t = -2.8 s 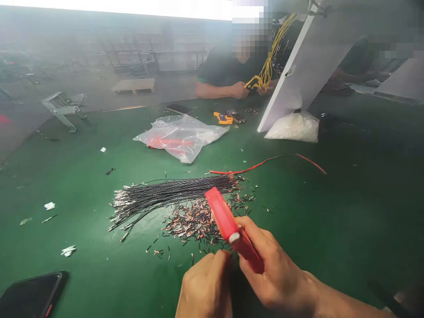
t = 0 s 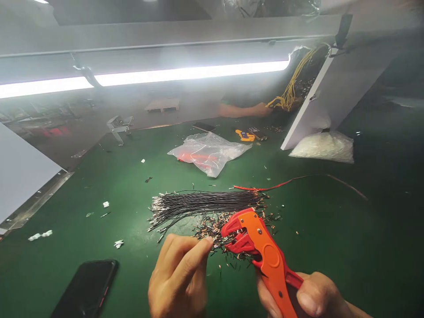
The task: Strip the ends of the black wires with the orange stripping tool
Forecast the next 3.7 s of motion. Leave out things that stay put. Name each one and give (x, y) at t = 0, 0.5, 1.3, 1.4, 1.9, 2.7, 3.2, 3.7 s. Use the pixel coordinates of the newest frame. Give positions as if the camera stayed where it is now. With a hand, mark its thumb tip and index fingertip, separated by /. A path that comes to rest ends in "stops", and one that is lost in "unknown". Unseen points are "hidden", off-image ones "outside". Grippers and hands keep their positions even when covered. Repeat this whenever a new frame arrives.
orange and red wire stripping tool: (266, 253) (267, 257) (265, 252) (265, 253) (265, 253) (268, 257) (266, 257) (266, 267)
left hand: (200, 249)/(212, 244) (200, 250)/(215, 245) (200, 250)/(212, 243) (200, 250)/(213, 244) (201, 251)/(213, 245) (202, 251)/(214, 245) (204, 251)/(217, 246) (214, 250)/(223, 255)
right hand: (298, 299)/(277, 316) (297, 304)/outside (285, 287)/(273, 308) (285, 288)/(274, 308) (276, 277)/(270, 312) (281, 284)/(272, 315) (280, 288)/(265, 313) (288, 313)/outside

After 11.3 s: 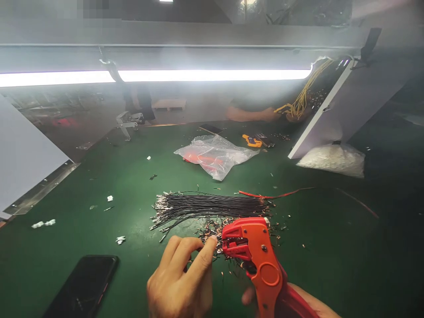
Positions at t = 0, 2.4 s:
single thin black wire: (220, 236) (209, 235)

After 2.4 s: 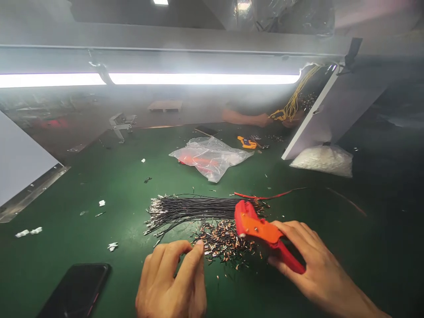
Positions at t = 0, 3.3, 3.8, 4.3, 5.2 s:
orange and red wire stripping tool: (264, 231) (258, 291) stops
single thin black wire: (203, 239) hidden (239, 269) (220, 259) (186, 239)
right hand: (274, 256)/(269, 230) (266, 249)/(259, 256) (260, 287)/(247, 282) (263, 260)/(256, 267) outside/(245, 291)

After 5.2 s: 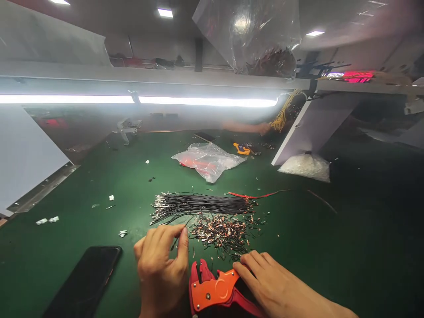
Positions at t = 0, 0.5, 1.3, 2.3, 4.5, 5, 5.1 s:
orange and red wire stripping tool: (220, 291) (225, 232) (241, 247) stops
single thin black wire: (189, 221) (185, 215) (195, 225) (222, 242) (223, 240) hidden hidden
left hand: (183, 231)/(185, 232) (177, 227)/(180, 226) (190, 236)/(196, 233) (212, 257)/(222, 248) (220, 254)/(225, 247) unknown
right hand: outside/(233, 267) (244, 282)/(220, 237) (247, 296)/(223, 255) (248, 290)/(225, 289) (251, 276)/(231, 286) (250, 270)/(242, 294) (250, 271)/(244, 294)

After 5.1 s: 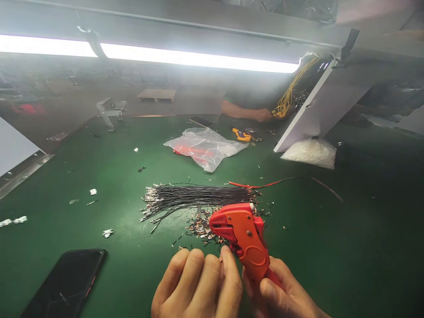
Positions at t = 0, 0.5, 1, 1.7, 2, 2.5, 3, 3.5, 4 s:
orange and red wire stripping tool: (250, 246) (243, 241) (239, 240) (255, 225) (256, 230) (254, 242) (249, 248) (253, 252) (255, 227)
single thin black wire: hidden hidden (226, 249) (208, 229) (209, 229) (213, 236) (214, 252) (215, 274) hidden
right hand: (265, 285)/(253, 306) (262, 273)/(235, 299) (255, 276)/(226, 270) (274, 255)/(237, 255) (276, 260)/(235, 258) (276, 279)/(228, 276) (276, 300)/(229, 294) (277, 312)/(230, 286) outside/(238, 263)

